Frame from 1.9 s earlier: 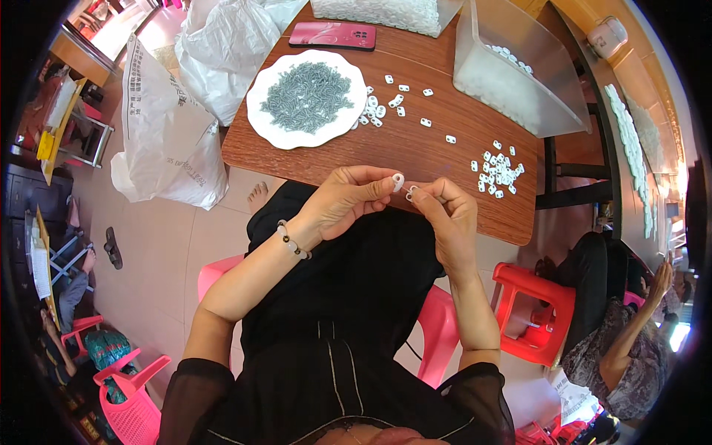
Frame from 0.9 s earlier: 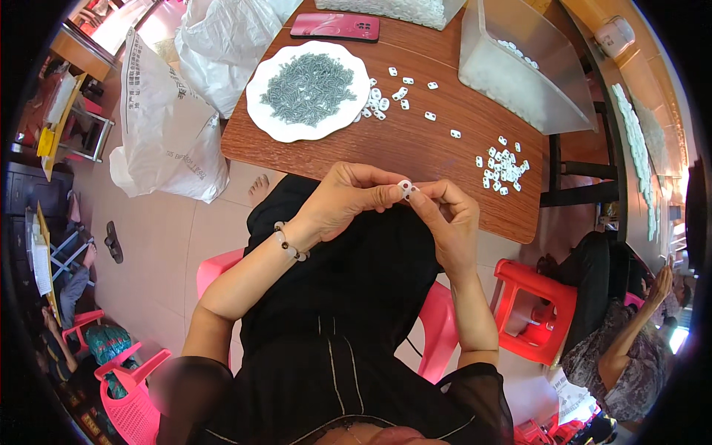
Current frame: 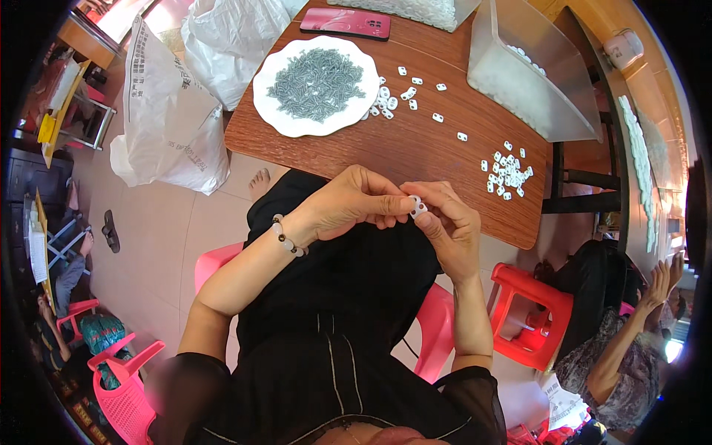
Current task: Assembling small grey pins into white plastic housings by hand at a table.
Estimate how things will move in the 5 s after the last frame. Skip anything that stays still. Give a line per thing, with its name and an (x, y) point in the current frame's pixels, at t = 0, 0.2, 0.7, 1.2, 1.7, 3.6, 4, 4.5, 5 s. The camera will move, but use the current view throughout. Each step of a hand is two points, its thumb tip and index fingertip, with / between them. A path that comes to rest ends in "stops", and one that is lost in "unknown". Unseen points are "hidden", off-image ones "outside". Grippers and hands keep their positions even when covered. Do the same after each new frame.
white two-hole plastic housing: (415, 205) (414, 205) (418, 208) (420, 212) (430, 210) (430, 191) (424, 190) (422, 195) (422, 197)
small white plastic insert: (421, 210) (419, 210) (424, 214) (427, 217) (435, 216) (432, 200) (429, 197) (426, 202) (425, 204)
left hand: (407, 202)/(407, 210) (410, 202)/(406, 213) (411, 205)/(411, 215) (408, 206)/(416, 215) (423, 208)/(421, 217) (421, 188)/(426, 196) (417, 187)/(423, 195) (418, 194)/(420, 199) (413, 193)/(417, 202)
right hand: (413, 217)/(410, 189) (413, 218)/(411, 188) (420, 224)/(408, 192) (422, 231)/(410, 200) (431, 231)/(416, 195) (433, 206)/(432, 189) (427, 201)/(426, 205) (425, 206)/(426, 212) (422, 212)/(427, 206)

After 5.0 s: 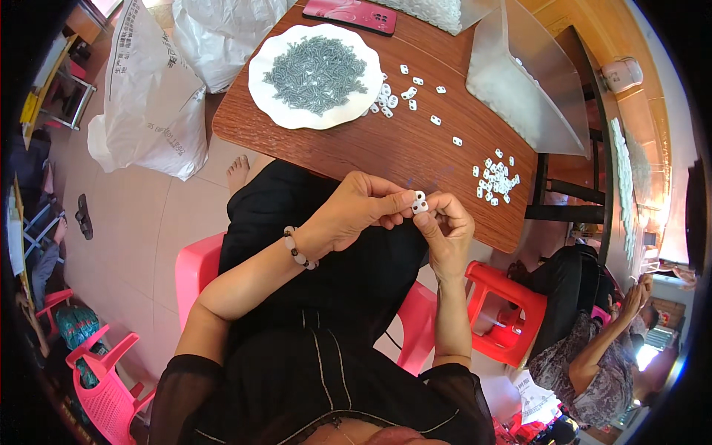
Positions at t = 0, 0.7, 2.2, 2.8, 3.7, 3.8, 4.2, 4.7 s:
left hand: (410, 195)/(413, 204) (420, 203)/(415, 216) (410, 183)/(416, 197) (409, 167)/(417, 180) (404, 174)/(411, 188) stops
right hand: (418, 215)/(423, 208) (422, 219)/(412, 190) (425, 202)/(412, 174) (574, 68)/(571, 67) (406, 106)/(408, 76) (403, 106)/(405, 77) (399, 124)/(398, 103) (394, 126)/(393, 109)

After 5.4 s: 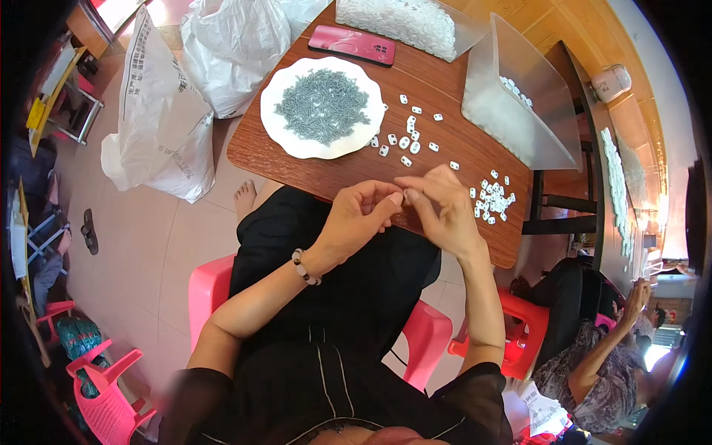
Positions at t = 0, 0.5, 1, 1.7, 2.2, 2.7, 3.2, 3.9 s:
small white plastic insert: (404, 197) (410, 227) (409, 206) (413, 203) (410, 202) (406, 187) (425, 183) (421, 197)
small grey pins: hidden hidden hidden hidden (338, 95) (340, 102) (421, 188) (411, 194)
left hand: (399, 200)/(402, 202) (404, 226)/(404, 231) (403, 206)/(406, 210) (333, 91)/(327, 83) (336, 91)/(324, 92) (344, 96)/(343, 99) (417, 194)/(417, 188) (407, 198)/(409, 196)
right hand: (414, 193)/(408, 179) (410, 232)/(415, 218) (407, 211)/(412, 205) (415, 205)/(415, 207) (411, 204)/(412, 206) (411, 189)/(409, 191) (430, 186)/(421, 189) (431, 197)/(422, 198)

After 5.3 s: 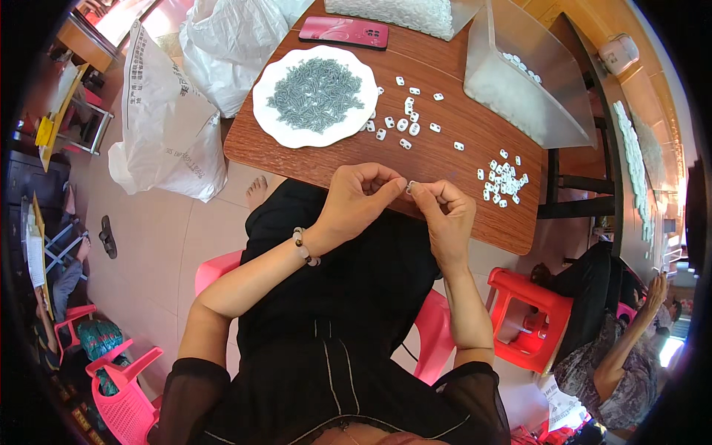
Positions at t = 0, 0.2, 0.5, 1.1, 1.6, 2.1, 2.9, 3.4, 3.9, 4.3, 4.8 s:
small white plastic insert: (411, 187) (410, 187) (408, 187) (407, 185) (411, 184) (409, 185) (411, 184) (412, 185) (407, 187) (409, 186) (473, 178)
small grey pins: (405, 184) (404, 183) (403, 185) (403, 184) (404, 182) (403, 183) (404, 180) (405, 182) (402, 184) (404, 183) (467, 172)
left hand: (402, 184)/(402, 185) (402, 183)/(402, 185) (402, 184)/(403, 184) (402, 183)/(402, 185) (397, 178)/(401, 183) (402, 181)/(403, 185) (396, 171)/(400, 180) (400, 178)/(400, 185) (400, 180)/(400, 188) (397, 177)/(400, 184) (411, 159)/(411, 152)
right hand: (417, 189)/(413, 192) (416, 187)/(412, 191) (414, 188)/(410, 191) (415, 187)/(409, 190) (418, 186)/(412, 188) (418, 187)/(411, 190) (419, 187)/(413, 190) (421, 187)/(414, 192) (415, 189)/(409, 192) (417, 189)/(411, 191) (479, 181)/(469, 181)

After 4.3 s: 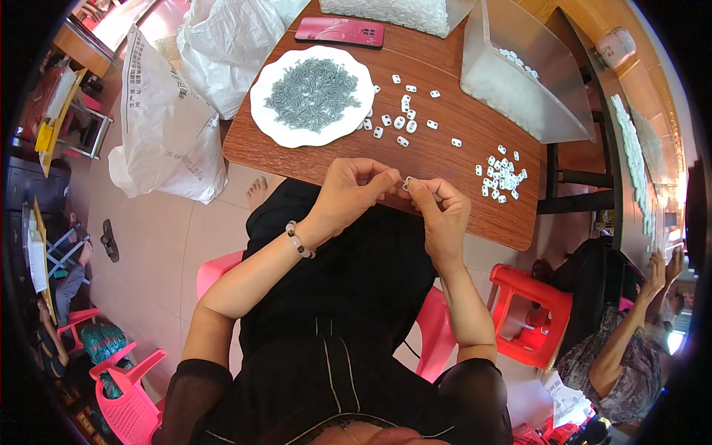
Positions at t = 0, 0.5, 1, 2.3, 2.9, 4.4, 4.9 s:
small white plastic insert: (407, 182) (470, 173) (492, 177) (461, 174) (453, 175) (423, 187) (414, 193)
white two-hole plastic housing: (411, 126) (411, 126) hidden (413, 121) (426, 172) (397, 179) (396, 181)
small grey pins: (402, 180) (465, 168) (486, 171) (454, 169) (446, 170) (415, 185) (407, 188)
left hand: (395, 174)/(398, 181) (408, 156)/(408, 149) (425, 116)/(436, 106) (409, 122)/(407, 117) (421, 164)/(428, 164) (390, 177)/(396, 176) (385, 177)/(397, 176)
right hand: (415, 185)/(409, 188) (476, 176)/(467, 177) (500, 180)/(492, 179) (468, 177)/(459, 177) (461, 177)/(453, 179) (430, 186)/(425, 186) (420, 191)/(418, 196)

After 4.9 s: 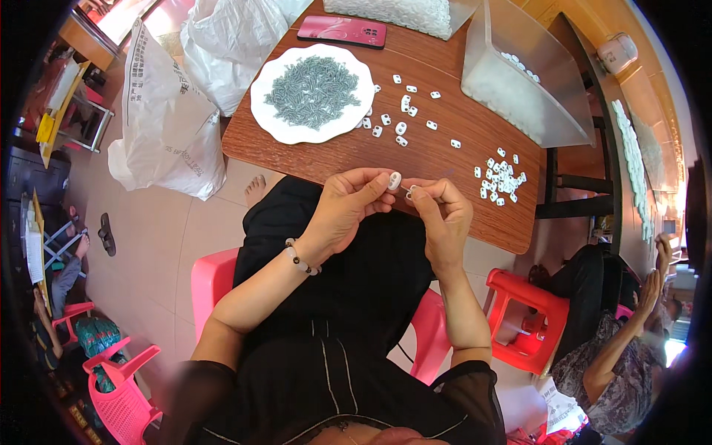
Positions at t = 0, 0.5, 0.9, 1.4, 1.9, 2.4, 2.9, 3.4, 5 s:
small white plastic insert: (412, 192) (409, 192) (398, 192) (409, 206) (410, 203) (407, 202) (404, 205) stops
white two-hole plastic housing: (394, 180) (397, 184) (395, 187) (403, 201) (405, 198) (401, 197) (399, 201) stops
left hand: (383, 176)/(395, 175) (387, 181)/(395, 178) (387, 185)/(395, 181) (391, 194)/(400, 194) (390, 189)/(401, 196) (391, 195)/(399, 200) (392, 199)/(398, 204) (395, 205)/(399, 212) (392, 206)/(394, 214)
right hand: (417, 191)/(416, 196) (415, 191)/(413, 196) (403, 194)/(404, 194) (406, 214)/(394, 175) (410, 214)/(395, 182) (402, 212)/(392, 182) (398, 216)/(387, 181) (397, 218)/(388, 190) (406, 218)/(382, 185)

